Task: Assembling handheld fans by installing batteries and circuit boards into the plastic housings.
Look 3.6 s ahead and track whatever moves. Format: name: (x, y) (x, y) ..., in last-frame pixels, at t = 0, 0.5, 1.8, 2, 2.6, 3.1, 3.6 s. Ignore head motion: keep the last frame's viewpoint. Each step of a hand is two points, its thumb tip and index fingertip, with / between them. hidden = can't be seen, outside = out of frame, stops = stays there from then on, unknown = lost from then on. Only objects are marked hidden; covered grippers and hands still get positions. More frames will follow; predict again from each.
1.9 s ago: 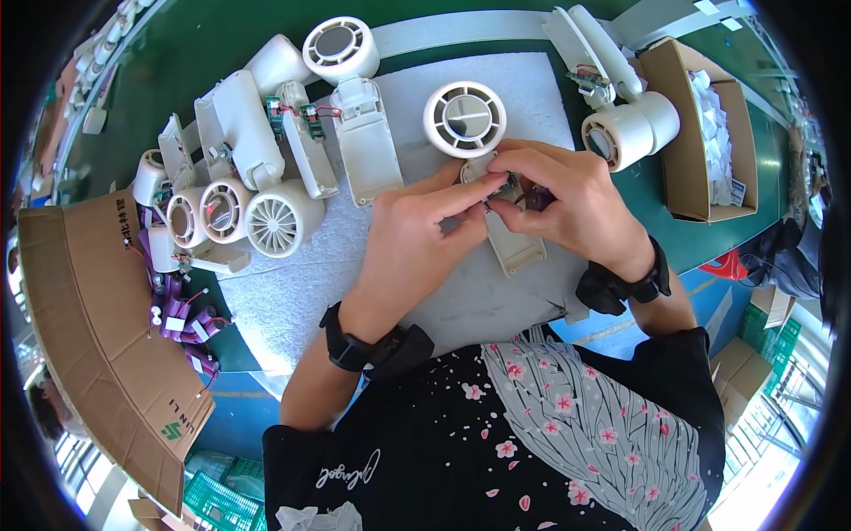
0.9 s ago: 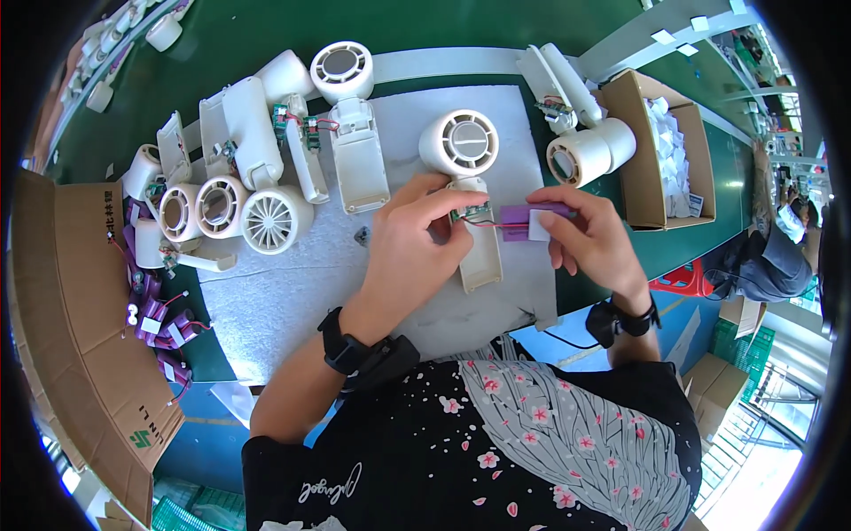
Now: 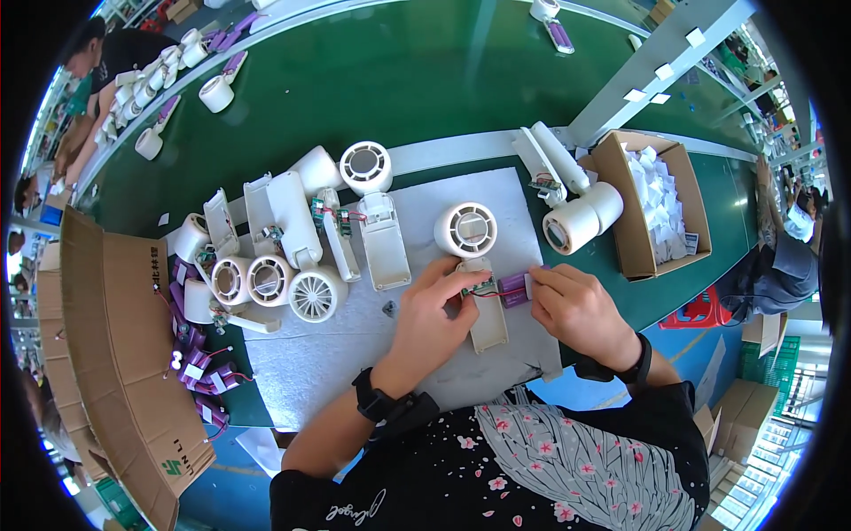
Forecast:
purple battery pack: (517, 288) (530, 293) (533, 306) (519, 317) (505, 326) (479, 320) (471, 316)
right hand: (537, 303)/(538, 293) (536, 306)/(538, 295) (535, 321)/(508, 287) (542, 342)/(503, 292) (541, 369)/(510, 295) (511, 355)/(492, 302) (510, 352)/(500, 318)

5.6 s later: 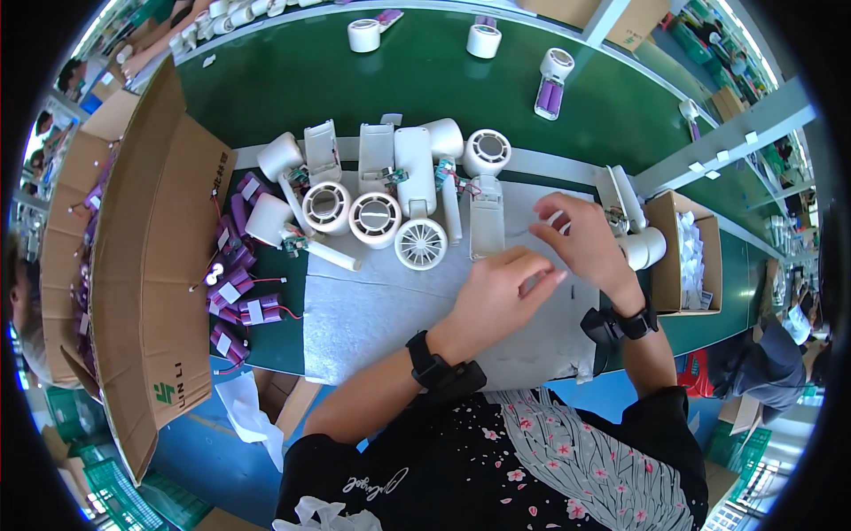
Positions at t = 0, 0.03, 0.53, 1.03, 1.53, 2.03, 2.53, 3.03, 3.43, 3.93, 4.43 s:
white handheld fan housing: (487, 190) (487, 190) (498, 184) (532, 226) (528, 231) (541, 231) stops
purple battery pack: (261, 311) (261, 311) (261, 311) (261, 311) (265, 314) (404, 288) (562, 255) (560, 268) (556, 267) (553, 266) (556, 272)
small green circuit board: hidden hidden hidden (510, 236) (503, 240) (517, 236) (512, 246) (509, 256) (506, 262) (514, 260) (505, 267)
left hand: (554, 279)/(544, 270) (555, 282)/(540, 280) (565, 289)/(528, 303) (427, 316)/(417, 310) (290, 319)/(289, 301) (483, 308)/(494, 293) (505, 254)/(504, 234) (505, 270)/(521, 255) (501, 273)/(518, 259) (510, 274)/(525, 259) (502, 282)/(517, 270)
right hand: (543, 223)/(541, 189) (536, 230)/(533, 198) (516, 195)/(513, 164) (548, 243)/(548, 237) (535, 251)/(538, 246) (538, 272)/(556, 248) (534, 258)/(549, 244) (530, 274)/(546, 261) (529, 276)/(542, 265) (527, 277)/(535, 261) (520, 282)/(530, 260)

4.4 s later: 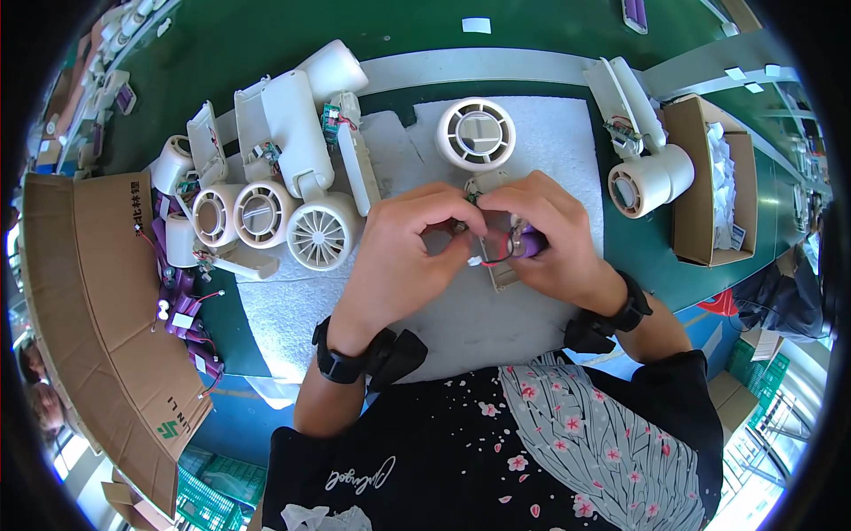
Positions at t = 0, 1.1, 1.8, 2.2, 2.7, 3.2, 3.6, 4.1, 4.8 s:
purple battery pack: (529, 242) (548, 239) (554, 236) (558, 234) (542, 241) (544, 241) (543, 241) (542, 236) (540, 228)
small green circuit board: (460, 227) hidden hidden (469, 232) (470, 219) (472, 211) (477, 213) (487, 210) (500, 208)
left hand: (462, 244)/(479, 227) (492, 237)/(485, 225) (486, 228)/(483, 220) (478, 251)/(489, 215) (472, 243)/(484, 199) (471, 240)/(472, 197) (471, 242)/(479, 201) (470, 237)/(493, 187) (467, 229)/(482, 196)
right hand: (490, 238)/(496, 213) (501, 252)/(511, 235) (504, 231)/(507, 223) (504, 227)/(504, 219) (496, 240)/(495, 232) (497, 240)/(497, 232) (497, 240)/(497, 232) (501, 237)/(498, 220) (495, 229)/(500, 187)

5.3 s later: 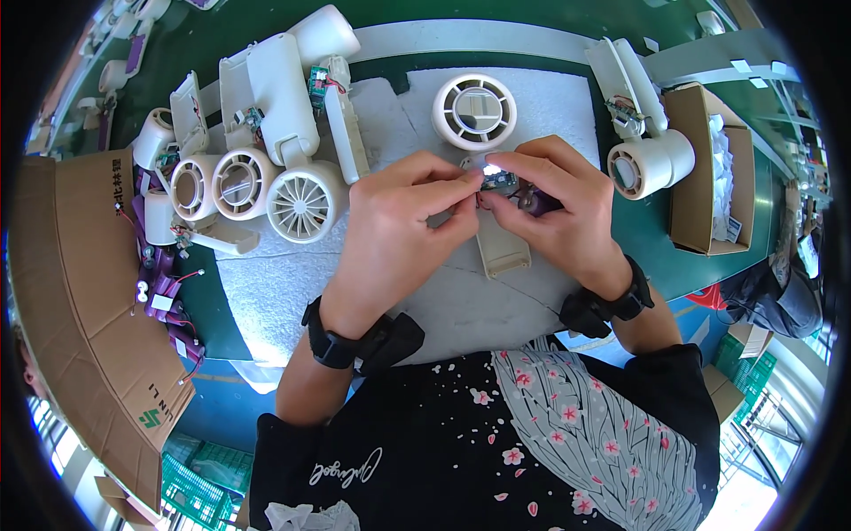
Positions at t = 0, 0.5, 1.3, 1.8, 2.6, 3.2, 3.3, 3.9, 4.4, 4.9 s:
purple battery pack: (537, 200) (550, 200) (554, 198) (554, 200) (548, 201) (551, 201) (554, 213) (550, 200) stops
left hand: (464, 200)/(477, 175) (478, 210)/(477, 168) (483, 215)/(481, 167) (484, 215)/(482, 169) (481, 209)/(473, 173) (477, 208)/(497, 171) (475, 208)/(497, 171) (468, 197)/(490, 161) (477, 195)/(499, 160) (478, 193)/(501, 159)
right hand: (491, 199)/(492, 156) (501, 193)/(504, 165) (510, 200)/(509, 175) (512, 203)/(507, 180) (502, 193)/(503, 172) (509, 218)/(510, 169) (522, 232)/(514, 171) (569, 202)/(564, 179) (565, 218)/(569, 210) (571, 218)/(570, 203)

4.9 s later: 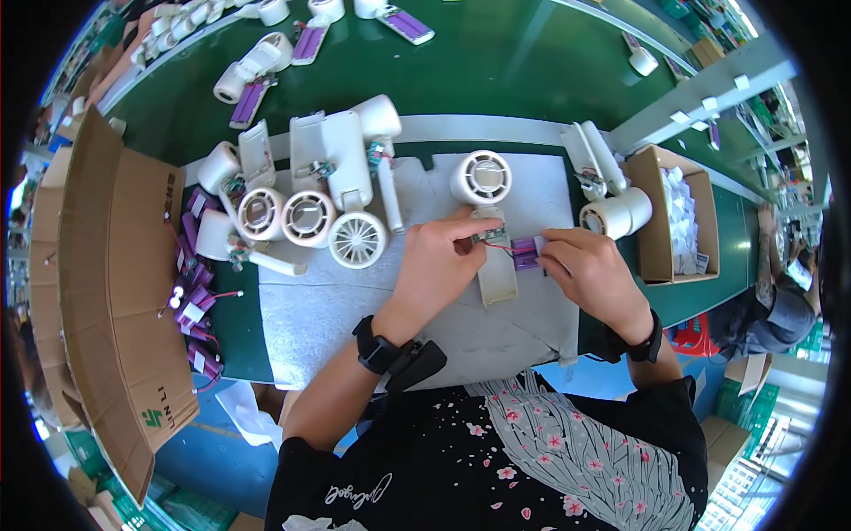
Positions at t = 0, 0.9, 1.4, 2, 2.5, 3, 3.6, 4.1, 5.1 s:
purple battery pack: (531, 252) (532, 247) (534, 257) (542, 281) (537, 291) (538, 286) (513, 286) (506, 280) (503, 277)
right hand: (551, 265)/(550, 253) (664, 212)/(669, 196) (534, 269)/(514, 229) (560, 322)/(512, 247) (543, 300)/(519, 254) (546, 335)/(517, 247) (520, 319)/(503, 251) (515, 314)/(503, 266) (514, 307)/(511, 272)

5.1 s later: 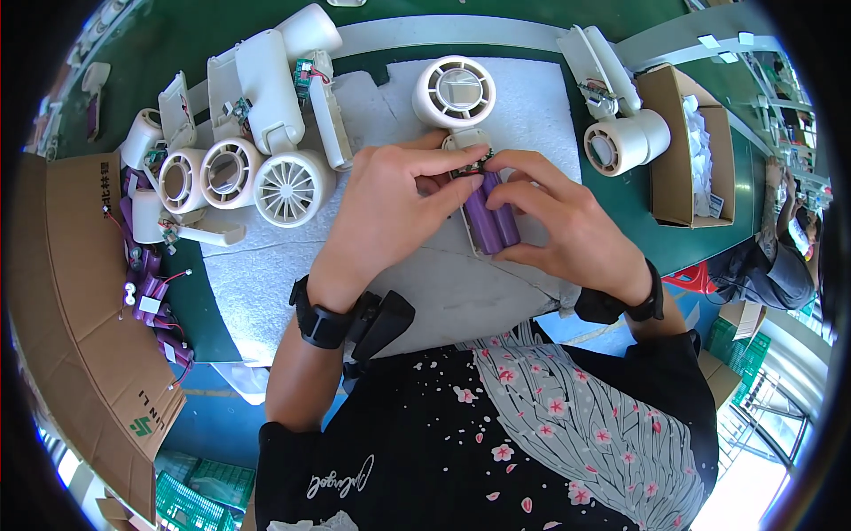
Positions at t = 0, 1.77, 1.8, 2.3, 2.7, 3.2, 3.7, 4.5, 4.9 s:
white handheld fan housing: (467, 143) (467, 143) (467, 143) (467, 153) (440, 90) outside stops
purple battery pack: (491, 215) (480, 214) (482, 212) (484, 211) (459, 149) outside stops
white handheld fan housing: outside outside outside outside outside outside (461, 107) (463, 132) (490, 137)
purple battery pack: hidden hidden hidden (152, 296) (152, 296) (152, 296) (152, 296) (149, 317) (424, 259)
left hand: (471, 185)/(480, 147) (471, 206)/(475, 154) (472, 206)/(478, 154) (469, 211)/(480, 152) (470, 191)/(474, 142) (502, 188)/(503, 169) (464, 238)/(444, 221) (155, 306)/(151, 292) (356, 273)/(367, 242)
right hand: (505, 250)/(500, 209) (487, 216)/(491, 185) (482, 207)/(487, 180) (496, 238)/(481, 196) (479, 165)/(454, 102) outside (537, 126)/(523, 78) (475, 148)/(476, 144) (482, 205)/(495, 130)

